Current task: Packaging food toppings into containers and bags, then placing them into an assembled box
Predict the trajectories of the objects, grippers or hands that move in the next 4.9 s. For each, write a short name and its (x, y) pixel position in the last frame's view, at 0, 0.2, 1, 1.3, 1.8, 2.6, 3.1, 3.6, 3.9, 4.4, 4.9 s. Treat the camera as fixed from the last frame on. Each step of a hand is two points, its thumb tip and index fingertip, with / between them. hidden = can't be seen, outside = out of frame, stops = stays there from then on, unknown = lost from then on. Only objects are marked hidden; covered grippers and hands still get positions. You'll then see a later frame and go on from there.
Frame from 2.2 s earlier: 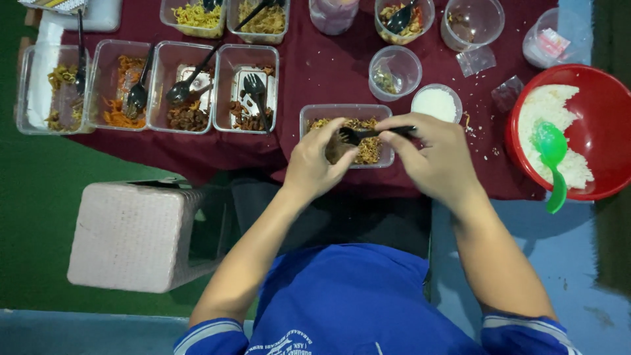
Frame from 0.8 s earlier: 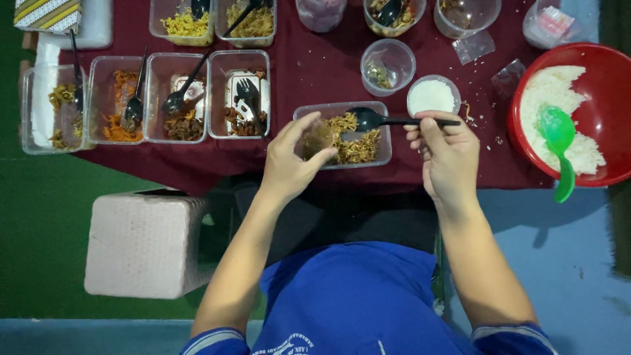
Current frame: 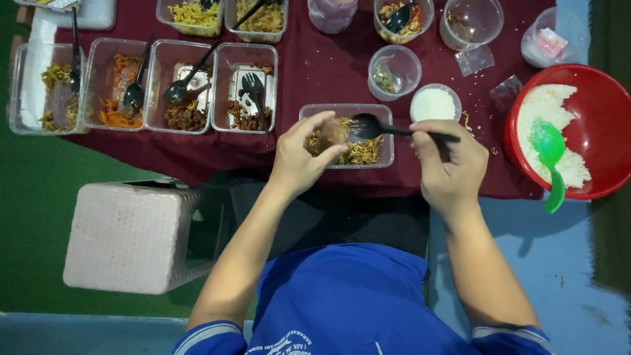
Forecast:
black plastic spoon: (392, 129) (384, 136) outside stops
clear rectangular tub of brown fried topping: (347, 136) (347, 136) (347, 136) (347, 136) (347, 136) (347, 136) (347, 136) (346, 136) (341, 137) (229, 71) outside
small zip bag of brown topping: (333, 133) (321, 129) (344, 111) (350, 141) (358, 151) (362, 165) (399, 70) (393, 76) stops
left hand: (346, 148)/(334, 111) (342, 138)/(327, 104) (376, 117)/(352, 83) (366, 124)/(366, 115) (379, 155)/(380, 150) (360, 160)/(358, 158) (329, 153)/(326, 152) (306, 131)/(299, 123) (297, 142)/(295, 145) (186, 117)/(184, 120) (101, 10)/(92, 14)
right hand: (417, 128)/(412, 128) (413, 131)/(407, 129) (350, 148)/(359, 115) (366, 153)/(363, 130) (373, 150)/(374, 142) (378, 156)/(379, 154) (440, 58)/(447, 42) (392, 157)/(401, 148) (384, 152)/(387, 142) (318, 135)/(321, 115) (304, 144)/(303, 133)

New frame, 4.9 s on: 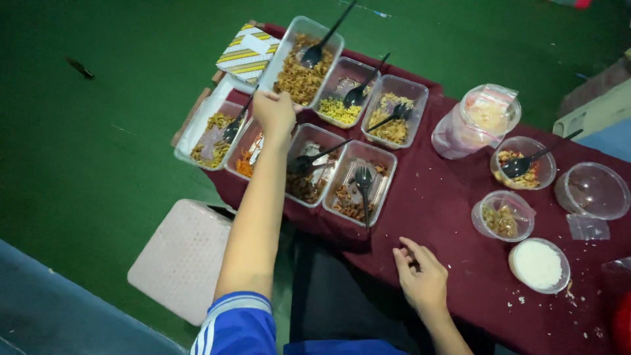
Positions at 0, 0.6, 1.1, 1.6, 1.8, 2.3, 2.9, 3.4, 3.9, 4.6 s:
clear rectangular tub of brown fried topping: (302, 67) (301, 78) stops
small zip bag of brown topping: (503, 218) (503, 218) (503, 218) (515, 227) (467, 252) (405, 242) (421, 212) (432, 251) (425, 262) (430, 245)
small zip bag of greenish topping: (505, 224) (505, 224) (505, 224) (505, 224) (505, 224) (486, 210) (536, 236) (465, 274) (457, 281) (468, 262)
left hand: (281, 97)/(275, 100) (294, 108)/(282, 103) (399, 205)/(401, 195) (506, 250)/(501, 207) (480, 246)/(479, 243) (415, 233)/(416, 236) (447, 236)/(436, 213) (452, 264)/(448, 244) (451, 294)/(441, 265) (466, 277)/(453, 252)
right hand: (398, 251)/(399, 239) (399, 246)/(399, 240) (529, 231)/(550, 229) (539, 236)/(544, 235) (522, 242)/(519, 240) (487, 204)/(490, 202) (547, 235)/(551, 229) (478, 249)/(472, 243) (466, 288)/(479, 273) (512, 268)/(590, 261)

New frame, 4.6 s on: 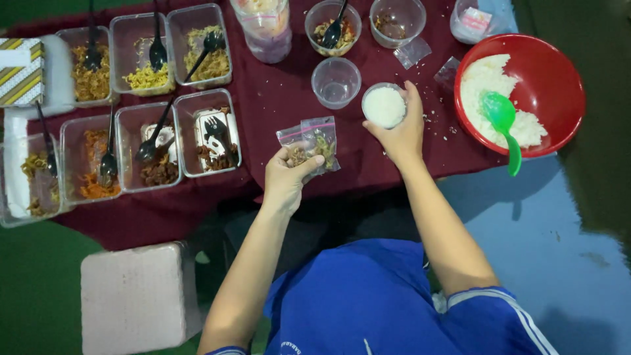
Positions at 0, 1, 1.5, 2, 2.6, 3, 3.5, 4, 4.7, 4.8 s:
small zip bag of brown topping: (297, 150) (322, 81) (341, 52) (473, 67) outside outside outside outside stops
small zip bag of greenish topping: (321, 144) (355, 74) (383, 44) (525, 83) outside outside outside outside stops
round plastic cup of white rice: (385, 106) (418, 97) (519, 79) outside outside outside outside outside outside outside
left hand: (323, 157)/(307, 143) (348, 81)/(339, 69) (378, 47)/(364, 39) (514, 77)/(502, 66) outside outside outside outside outside outside
right hand: (365, 125)/(409, 81) (402, 108)/(459, 56) (507, 82)/(610, 15) outside outside outside outside outside outside outside

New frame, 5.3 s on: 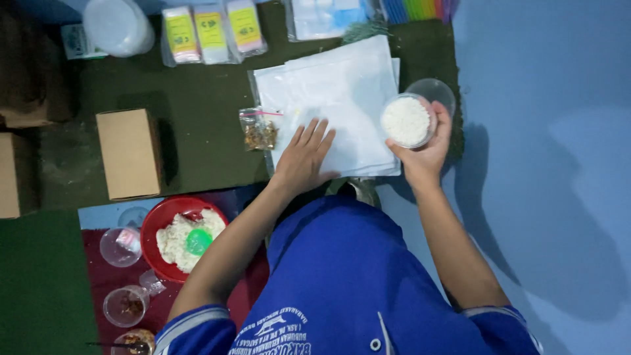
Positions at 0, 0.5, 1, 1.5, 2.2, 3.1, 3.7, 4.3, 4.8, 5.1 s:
small zip bag of brown topping: (253, 131) (253, 131) (253, 131) (253, 131) (253, 131) (254, 131) (254, 132) (261, 136) (245, 165) (255, 161)
round plastic cup of white rice: (408, 120) (371, 106) (324, 111) stops
brown cardboard clamshell box: hidden hidden hidden outside outside outside (178, 123) (190, 133) (201, 133) (200, 134)
left hand: (337, 178)/(334, 131) (310, 189)/(313, 150) (310, 189)/(313, 150) (278, 177)/(275, 174) outside outside (215, 168)/(168, 153) (226, 165)/(185, 160) (172, 156)/(179, 154) (127, 165)/(168, 166)
right hand: (382, 140)/(435, 105) (362, 119)/(387, 89) (319, 127)/(323, 93) (309, 136)/(326, 96) (51, 117)/(28, 61) (101, 123)/(91, 85) (269, 135)/(265, 111) (264, 125)/(266, 121) (247, 159)/(252, 157) (249, 154)/(255, 150)

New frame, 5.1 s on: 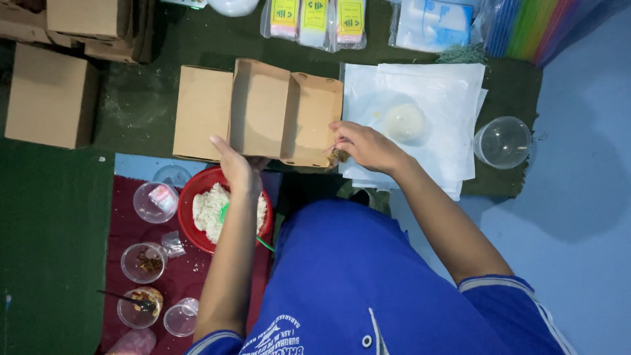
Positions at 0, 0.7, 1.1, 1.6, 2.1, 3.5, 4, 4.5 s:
small zip bag of brown topping: (335, 155) (357, 139) (361, 140) (358, 143) (353, 114) (302, 105) (299, 100) (295, 105)
small zip bag of greenish topping: (358, 137) (371, 144) (376, 146) (381, 150) (383, 110) (315, 106) (316, 102) (315, 108)
brown cardboard clamshell box: (286, 113) (279, 107) (271, 103) (272, 110) (272, 110) (280, 104) stops
left hand: (213, 126)/(240, 136) (252, 142)/(243, 136) (242, 136)/(241, 132) (337, 163)/(318, 135) (378, 133)/(366, 117) (298, 132)/(292, 98) (316, 130)/(314, 112) (295, 137)/(296, 138)
right hand: (335, 147)/(339, 143) (370, 135)/(372, 133) (380, 128)/(381, 127) (372, 132)/(373, 126) (379, 126)/(379, 110) (325, 150)/(325, 135) (327, 146)/(326, 129) (312, 170)/(316, 154)

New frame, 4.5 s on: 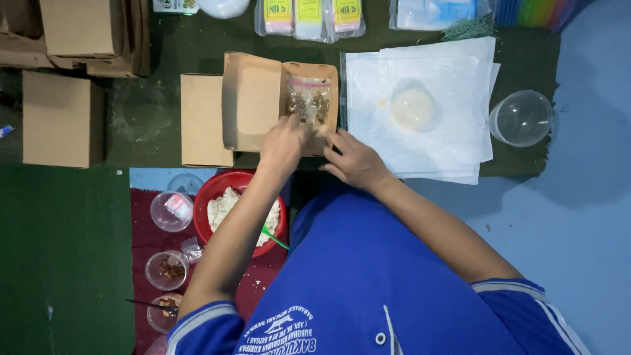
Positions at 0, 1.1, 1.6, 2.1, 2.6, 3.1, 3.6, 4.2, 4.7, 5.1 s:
small zip bag of brown topping: (298, 101) (312, 98) (309, 94) (301, 91) stops
left hand: (301, 134)/(302, 135) (303, 85)/(302, 88) (300, 85)/(302, 85) (325, 129)/(322, 120) (382, 174)/(386, 153) (378, 174)/(385, 153) (376, 167)/(381, 153) (377, 178)/(386, 139) (371, 177)/(385, 138) (372, 177)/(384, 138)
right hand: (320, 166)/(323, 149) (326, 157)/(334, 153) (324, 150)/(333, 146) (388, 139)/(404, 114) (400, 124)/(430, 90) (395, 136)/(416, 100) (396, 135)/(414, 100) (398, 129)/(417, 93) (397, 129)/(416, 94) (398, 130)/(412, 96)

